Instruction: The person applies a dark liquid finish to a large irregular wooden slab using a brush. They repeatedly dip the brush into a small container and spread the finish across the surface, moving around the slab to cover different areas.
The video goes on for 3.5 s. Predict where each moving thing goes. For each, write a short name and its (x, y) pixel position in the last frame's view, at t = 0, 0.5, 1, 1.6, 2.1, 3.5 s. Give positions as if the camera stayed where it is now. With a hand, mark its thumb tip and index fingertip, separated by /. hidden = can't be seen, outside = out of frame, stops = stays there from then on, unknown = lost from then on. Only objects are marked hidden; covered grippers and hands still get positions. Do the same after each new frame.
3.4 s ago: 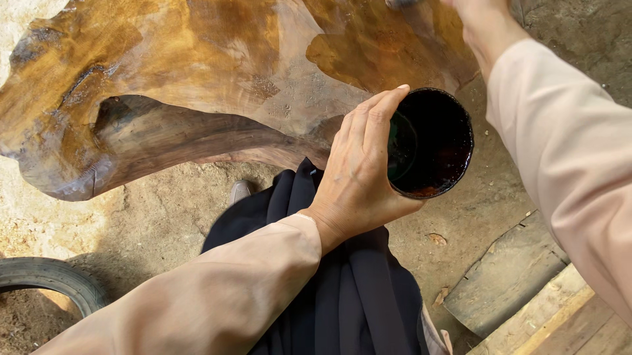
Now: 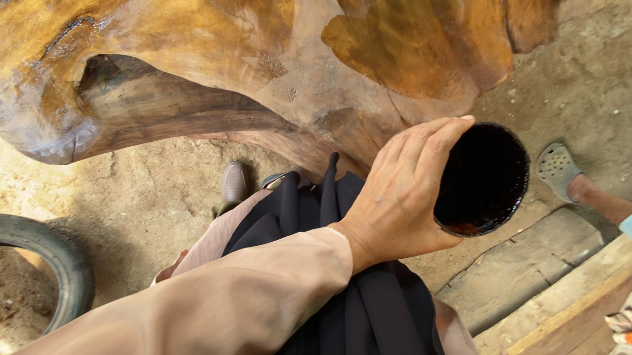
small black can of finish: (478, 179) (466, 193) (438, 197) (396, 203) (337, 208) (315, 258)
paintbrush with dark handle: hidden (598, 42) hidden hidden (442, 11) (338, 38)
left hand: (471, 228)/(461, 124) (455, 239)/(446, 136) (425, 242)/(423, 139) (391, 245)/(382, 142) (339, 247)/(314, 149) (313, 292)/(303, 207)
right hand: outside/(596, 1) (601, 59)/(602, 61) unknown

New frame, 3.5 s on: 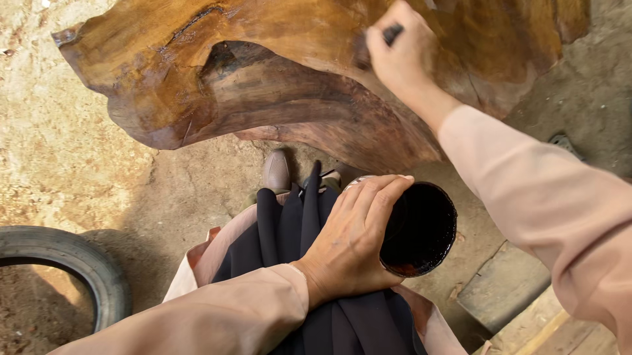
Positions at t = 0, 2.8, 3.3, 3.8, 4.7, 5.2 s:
small black can of finish: (416, 229) (417, 202) (423, 200) (427, 191) (417, 157) (385, 89)
paintbrush with dark handle: (377, 43) (401, 33) (540, 42) (542, 70) (546, 117) (447, 126)
left hand: (408, 266)/(409, 178) (411, 236)/(409, 152) (415, 239)/(417, 149) (421, 228)/(420, 141) (409, 195)/(411, 103) (387, 136)/(370, 37)
right hand: (386, 39)/(389, 41) (400, 22)/(406, 20) (554, 32)/(556, 26) (469, 7)/(471, 1) (554, 115)/(557, 114) (456, 122)/(459, 128)

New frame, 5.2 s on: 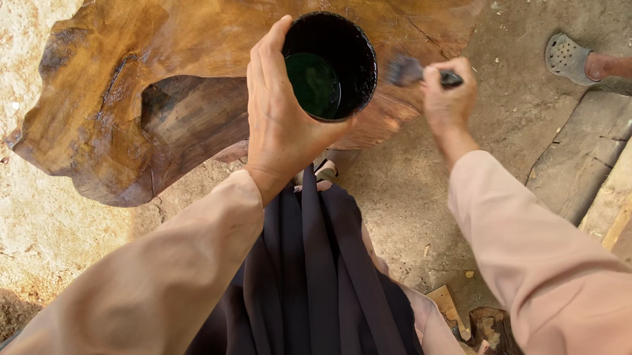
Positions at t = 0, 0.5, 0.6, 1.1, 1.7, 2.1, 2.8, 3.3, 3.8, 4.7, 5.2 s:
small black can of finish: (327, 67) (338, 56) (342, 56) (363, 61) (360, 76) (348, 59) (304, 40) (342, 54) (344, 68) (385, 82) (392, 95)
paintbrush with dark handle: (423, 74) (482, 30) (430, 52) (397, 55) (413, 81) (444, 76) outside outside outside outside outside
left hand: (351, 111)/(286, 23) (347, 92)/(310, 7) (354, 95)/(319, 8) (368, 97)/(346, 12) (373, 109)/(341, 19) (365, 100)/(322, 11) (338, 77)/outside (369, 89)/(287, 13) (374, 105)/(295, 30) (400, 120)/(341, 37) (406, 134)/(349, 52)
right hand: (431, 67)/(436, 71) (527, 20)/(511, 20) (462, 27)/(447, 41) (398, 42)/(398, 50) (422, 63)/(424, 74) (474, 64)/(474, 72) outside outside outside outside outside

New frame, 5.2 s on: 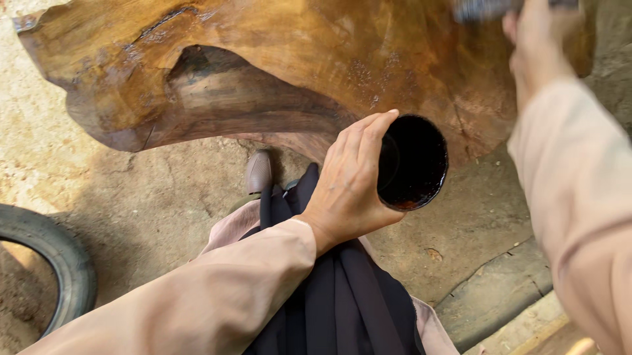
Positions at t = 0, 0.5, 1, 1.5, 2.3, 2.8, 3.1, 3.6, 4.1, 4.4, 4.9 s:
small black can of finish: (409, 163) (393, 182) (378, 184) (358, 188) (351, 179) (341, 179) (355, 181) (351, 183) (362, 161) (373, 147) (373, 147)
paintbrush with dark handle: (506, 6) (492, 33) (478, 58) (420, 61) (456, 105) (346, 2) (516, 101) (440, 123) (425, 140) (427, 160) (419, 149)
left hand: (403, 200)/(392, 109) (386, 217)/(377, 129) (375, 219)/(360, 132) (356, 222)/(340, 136) (345, 215)/(334, 128) (335, 216)/(322, 130) (348, 214)/(340, 129) (344, 217)/(349, 132) (347, 202)/(364, 107) (360, 187)/(376, 90) (362, 191)/(374, 93)
right hand: (525, 17)/(534, 16) outside (491, 46)/(499, 45) (434, 43)/(440, 47) (465, 93)/(471, 96) outside (527, 95)/(532, 93) (452, 122)/(455, 127) (430, 140)/(433, 145) (436, 160)/(438, 164) (422, 151)/(425, 157)

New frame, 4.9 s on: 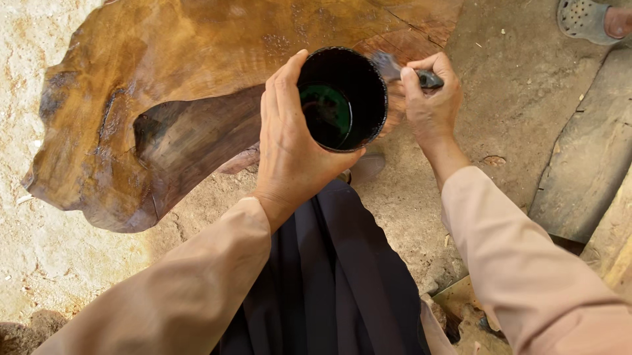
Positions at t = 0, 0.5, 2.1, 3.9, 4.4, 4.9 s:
small black can of finish: (340, 100) (335, 100) (318, 102) (396, 59) (398, 56) (419, 35)
paintbrush with dark handle: (403, 73) (435, 90) (470, 22) outside outside (460, 25)
left hand: (360, 145)/(303, 52) (354, 144)/(297, 53) (342, 139)/(277, 55) (413, 102)/(359, 4) (409, 99)/(369, 4) (421, 86)/outside
right hand: (408, 73)/(414, 76) (442, 83)/(447, 86) (486, 36)/(491, 35) outside outside (456, 9)/(468, 18)

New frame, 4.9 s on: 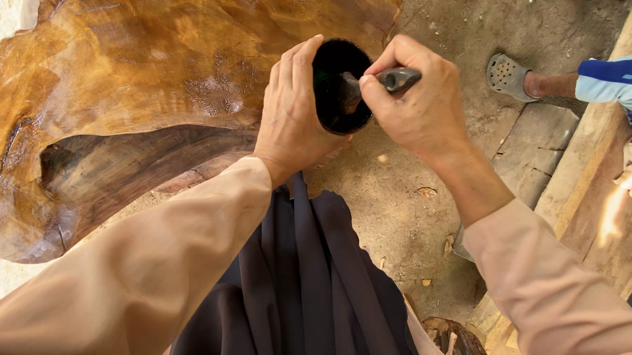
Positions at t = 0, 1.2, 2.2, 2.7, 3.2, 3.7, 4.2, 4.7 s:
small black can of finish: (343, 87) (347, 106) (369, 135) (371, 138) (377, 142) (386, 149) (386, 163) (380, 176)
paintbrush with dark handle: (373, 86) (434, 23) outside outside (392, 8) (435, 19) (400, 57) (428, 49)
left hand: (348, 130)/(316, 36) (362, 143)/(312, 61) (376, 170)/(341, 90) (378, 175)/(342, 95) (382, 180)/(349, 98) (388, 187)/(361, 103) (389, 198)/(363, 117) (382, 213)/(359, 134)
right hand: (369, 72)/(380, 81) (444, 11)/(449, 11) outside outside outside (446, 14)/(450, 12) (411, 47)/(413, 53) (429, 36)/(432, 39)

